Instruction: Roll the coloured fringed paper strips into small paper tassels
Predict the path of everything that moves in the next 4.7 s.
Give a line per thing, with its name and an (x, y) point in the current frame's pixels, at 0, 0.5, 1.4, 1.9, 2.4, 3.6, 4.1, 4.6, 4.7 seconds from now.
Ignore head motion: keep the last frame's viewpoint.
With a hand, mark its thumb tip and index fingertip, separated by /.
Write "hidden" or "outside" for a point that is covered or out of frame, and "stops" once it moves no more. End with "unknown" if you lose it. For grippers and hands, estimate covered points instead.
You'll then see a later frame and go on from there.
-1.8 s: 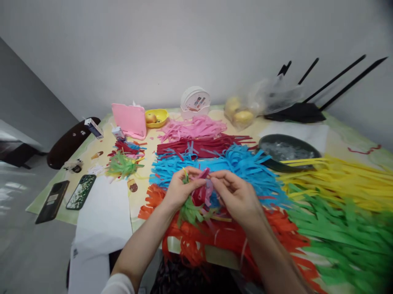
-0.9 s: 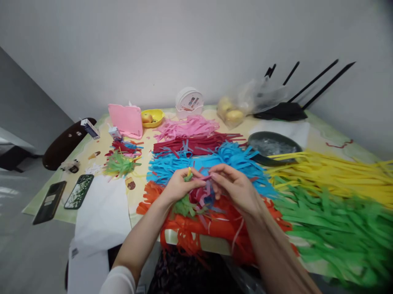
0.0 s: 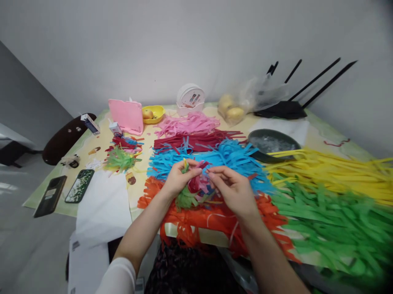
bunch of multicoloured paper tassels: (193, 189) (194, 190) (194, 190) (195, 190) (196, 194) (197, 198) (193, 187) stops
thin white ribbon with needle: (235, 226) (236, 226) (237, 227) (237, 227) (238, 223) (238, 221) (252, 188) (233, 226) (232, 225)
left hand: (203, 169)/(199, 167) (203, 168)/(197, 169) (204, 168)/(198, 169) (206, 170)/(200, 171) (214, 182)/(204, 179) (215, 185)/(210, 180) (198, 163)/(197, 162) stops
right hand: (207, 173)/(207, 175) (211, 173)/(212, 178) (210, 174)/(208, 178) (212, 174)/(210, 180) (216, 174)/(214, 174) (219, 173)/(222, 174) (271, 170)/(272, 171) (204, 170)/(202, 174) (204, 170)/(202, 174)

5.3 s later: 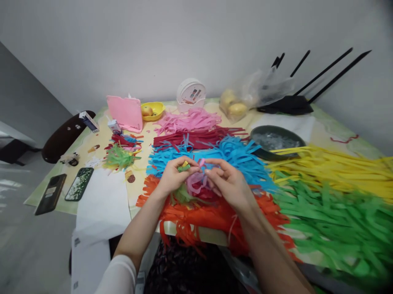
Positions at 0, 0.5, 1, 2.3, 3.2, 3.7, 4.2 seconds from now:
bunch of multicoloured paper tassels: (193, 188) (196, 192) (197, 193) (188, 194) (192, 206) (188, 207) (185, 203)
thin white ribbon with needle: (232, 225) (235, 229) (238, 203) (240, 250) (235, 248) (232, 258) (237, 259)
left hand: (201, 169)/(198, 169) (210, 179)/(205, 179) (207, 174)/(213, 174) (184, 180)/(183, 171) (198, 194)/(192, 187) (184, 190)/(193, 185) (174, 179)/(172, 177)
right hand: (204, 169)/(204, 166) (211, 176)/(207, 174) (259, 167)/(265, 165) (215, 194)/(212, 196) (203, 189)/(202, 189) (189, 194)/(181, 190) (196, 181)/(196, 179)

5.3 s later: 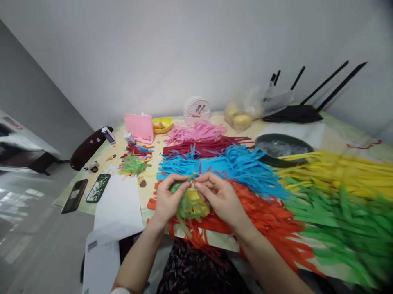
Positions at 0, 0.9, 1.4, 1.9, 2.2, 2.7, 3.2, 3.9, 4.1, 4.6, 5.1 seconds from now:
bunch of multicoloured paper tassels: (192, 203) (197, 208) (195, 224) stops
bunch of multicoloured paper tassels: (135, 160) (135, 160) (135, 160) (131, 151) (131, 148) (159, 157) (195, 198) (192, 188) (193, 187) (191, 179) (191, 181)
thin white ribbon with needle: (194, 184) (219, 207) (235, 222) (224, 184) (221, 181) (228, 218) (235, 230) (233, 227) (231, 225) (229, 220) (228, 219)
left hand: (189, 182)/(188, 181) (199, 199)/(201, 198) (148, 165)/(149, 155) (149, 152)/(148, 144) (150, 146)/(148, 142) (159, 145)/(161, 143) (199, 168)/(195, 162) (194, 155)/(191, 153) (200, 159)/(197, 157) stops

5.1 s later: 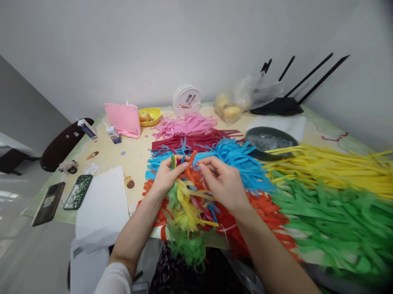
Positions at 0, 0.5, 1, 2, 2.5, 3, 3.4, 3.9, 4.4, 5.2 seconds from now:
bunch of multicoloured paper tassels: (187, 198) (188, 199) (186, 197) (189, 204) (184, 213) (183, 232) (182, 222) (184, 217) (182, 225) (180, 216)
thin white ribbon with needle: (225, 230) (226, 231) (226, 230) (233, 226) (202, 190) (197, 185) (193, 181) (251, 218) (227, 245) (214, 220)
left hand: (192, 164)/(189, 160) (193, 163)/(189, 160) (193, 165)/(191, 164) (195, 171)/(197, 169) (193, 178)/(195, 173) (197, 183)/(191, 176) (194, 178)/(186, 178) (185, 178)/(179, 180) (193, 183)/(188, 184) (183, 179)/(178, 178)
right hand: (200, 165)/(198, 170) (202, 164)/(200, 169) (197, 165)/(195, 161) (203, 167)/(202, 167) (203, 177)/(204, 174) unknown

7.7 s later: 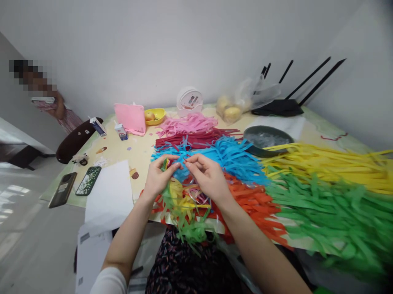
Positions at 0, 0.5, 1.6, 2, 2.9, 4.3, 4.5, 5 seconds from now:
bunch of multicoloured paper tassels: (177, 192) (183, 209) (178, 195) (180, 193) (182, 196) (176, 198) stops
thin white ribbon with needle: (198, 194) (197, 204) (201, 204) (203, 205) (201, 204) (197, 200) stops
left hand: (180, 164)/(179, 160) (186, 177)/(188, 172) (175, 162)/(174, 160) (181, 165)/(180, 163) (182, 172)/(185, 172) (182, 168)/(175, 171) (181, 167)/(177, 166) (173, 163)/(174, 162)
right hand: (184, 164)/(185, 168) (195, 161)/(198, 160) (188, 166)/(187, 168) (186, 161)/(184, 160) (184, 168)/(183, 163) (182, 161)/(183, 163) (182, 160)/(185, 163) (179, 166)/(182, 174)

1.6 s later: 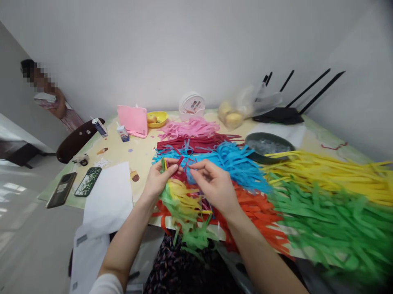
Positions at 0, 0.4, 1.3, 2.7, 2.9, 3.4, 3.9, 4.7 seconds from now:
thin white ribbon with needle: (204, 208) (206, 209) (204, 208) (200, 203) (196, 204) (198, 204) (195, 200) (196, 198)
left hand: (178, 164)/(178, 162) (185, 168)/(183, 165) (185, 174)/(188, 175) (186, 171)/(178, 173) (184, 170)/(180, 168) (176, 165)/(178, 165) (189, 173)/(179, 172) (177, 166)/(173, 166)
right hand: (192, 169)/(190, 171) (191, 164)/(188, 162) (188, 170)/(186, 166) (187, 164)/(187, 166) (186, 163)/(189, 165) (183, 169)/(185, 177) (185, 167)/(190, 169) (181, 159)/(182, 161)

